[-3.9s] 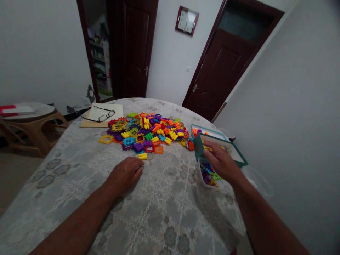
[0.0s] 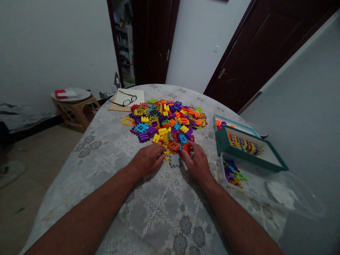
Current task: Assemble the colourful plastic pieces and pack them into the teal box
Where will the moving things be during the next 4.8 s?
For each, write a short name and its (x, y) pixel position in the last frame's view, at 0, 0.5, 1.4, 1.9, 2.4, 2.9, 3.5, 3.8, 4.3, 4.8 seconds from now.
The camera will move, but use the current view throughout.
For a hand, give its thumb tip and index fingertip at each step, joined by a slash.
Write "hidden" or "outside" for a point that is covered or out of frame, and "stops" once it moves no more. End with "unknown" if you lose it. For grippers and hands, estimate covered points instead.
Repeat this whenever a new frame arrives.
orange square plastic piece: (186, 149) (166, 163) (167, 164) (168, 162) (169, 166) (169, 164) stops
red plastic piece: hidden hidden (183, 150) (186, 150) (185, 152) (171, 159) (171, 160) hidden hidden hidden
left hand: (164, 155)/(166, 153) (163, 160)/(165, 160) (167, 162)/(166, 162) (168, 164)/(168, 164) (168, 167)/(169, 165) (166, 164)/(170, 155) (168, 164)/(170, 163) stops
right hand: (184, 151)/(187, 142) (174, 165)/(172, 156) (177, 161)/(174, 160) (187, 154)/(185, 146) (187, 157)/(187, 159) (178, 164)/(175, 166) (176, 156)/(173, 149) (178, 157)/(176, 153) (175, 158)/(172, 147) (181, 155)/(178, 151)

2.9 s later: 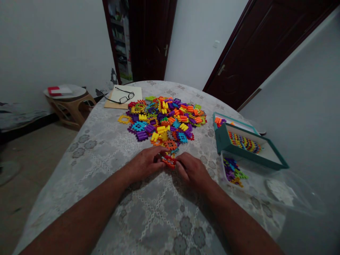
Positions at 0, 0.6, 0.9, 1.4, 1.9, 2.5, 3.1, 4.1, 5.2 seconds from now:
orange square plastic piece: (168, 164) (168, 163) (168, 163) (169, 163) (169, 162) (170, 163) (172, 162) (172, 161) (224, 136)
orange grid piece: (171, 145) (170, 147) (172, 148) (170, 149) (174, 148) (172, 159) hidden hidden hidden
left hand: (165, 164)/(169, 154) (167, 164)/(169, 162) (168, 165)/(170, 164) (167, 164)/(171, 162) (167, 164)/(171, 162) (166, 163)/(170, 155) (167, 164)/(175, 152) (166, 164)/(175, 150) (166, 161)/(172, 151)
right hand: (177, 164)/(174, 166) (175, 156)/(172, 148) (177, 156)/(175, 153) (174, 157)/(171, 146) (180, 154)/(177, 150) (178, 164)/(177, 167) (177, 168)/(175, 168) (174, 166)/(170, 156) (222, 138)/(224, 136)

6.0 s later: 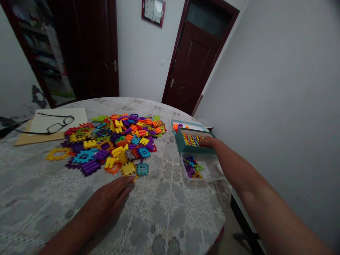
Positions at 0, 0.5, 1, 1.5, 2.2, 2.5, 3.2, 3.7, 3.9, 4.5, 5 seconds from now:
teal grid piece: (142, 169) (142, 169) (142, 169) (142, 169) (143, 169) (145, 165) (120, 185) (121, 191) (124, 189) (121, 191) (127, 187)
yellow square plastic piece: (128, 169) (128, 169) (128, 169) (128, 169) (128, 169) (128, 169) (128, 171) (128, 173) (128, 170) (126, 181) (128, 180)
left hand: (129, 189)/(134, 180) (129, 190)/(134, 182) (129, 190)/(135, 183) (128, 189)/(135, 184) (118, 182)/(124, 178) (123, 181)/(125, 178) (119, 181)/(119, 173) (114, 193)/(120, 189) (116, 191)/(125, 179) (116, 194)/(121, 191) (120, 192)/(124, 189)

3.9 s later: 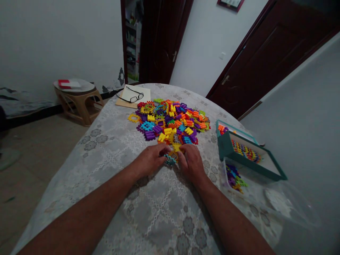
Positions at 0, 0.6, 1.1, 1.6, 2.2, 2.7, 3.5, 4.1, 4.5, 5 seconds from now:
yellow square plastic piece: (176, 148) (172, 156) (173, 156) (173, 155) (175, 158) (174, 157) (174, 156) stops
left hand: (164, 159)/(172, 154) (165, 162)/(169, 161) (168, 161)/(171, 161) (167, 160)/(174, 149) (170, 163)/(173, 162) (168, 160)/(173, 156) (166, 160)/(172, 148) stops
right hand: (179, 153)/(179, 151) (178, 158)/(179, 152) (177, 163)/(178, 155) (180, 161)/(176, 156) (182, 152)/(185, 150) (182, 159)/(179, 158) (176, 166)/(174, 153) (175, 163)/(174, 150) (174, 165)/(172, 151) (172, 161)/(173, 155)

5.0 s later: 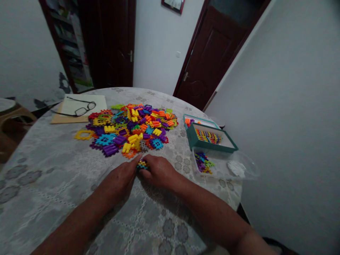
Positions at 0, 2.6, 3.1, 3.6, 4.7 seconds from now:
blue square frame piece: (156, 143) (156, 143) (156, 143) (155, 145) (165, 168)
left hand: (136, 171)/(142, 157) (140, 173)/(143, 167) (141, 173)/(145, 169) (125, 162)/(131, 153) (138, 171)/(139, 164)
right hand: (142, 172)/(143, 164) (211, 137)/(213, 138) (216, 131)/(215, 128) (154, 141)/(157, 135) (159, 151)/(161, 143)

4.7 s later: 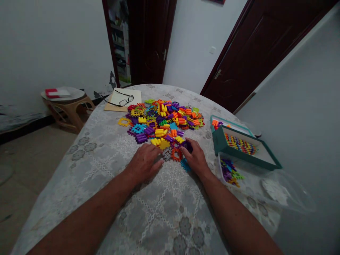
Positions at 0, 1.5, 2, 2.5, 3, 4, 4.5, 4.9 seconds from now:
purple ribbed block: (188, 146) (189, 144) (188, 140) (186, 137) hidden hidden (223, 120) (222, 122)
yellow ribbed block: (179, 140) (179, 140) (178, 138) (180, 137) (178, 134) (213, 115) (226, 123) hidden
left hand: (162, 161)/(162, 155) (159, 158)/(162, 149) (162, 167)/(168, 163) (160, 165)/(164, 162) (162, 165)/(167, 164) (162, 161)/(165, 161) stops
right hand: (182, 147)/(184, 139) (190, 147)/(187, 145) (181, 139)/(184, 140) (180, 141)/(182, 137) (176, 137)/(178, 134) (212, 121)/(213, 118) (227, 125)/(226, 124) (219, 168)/(218, 161)

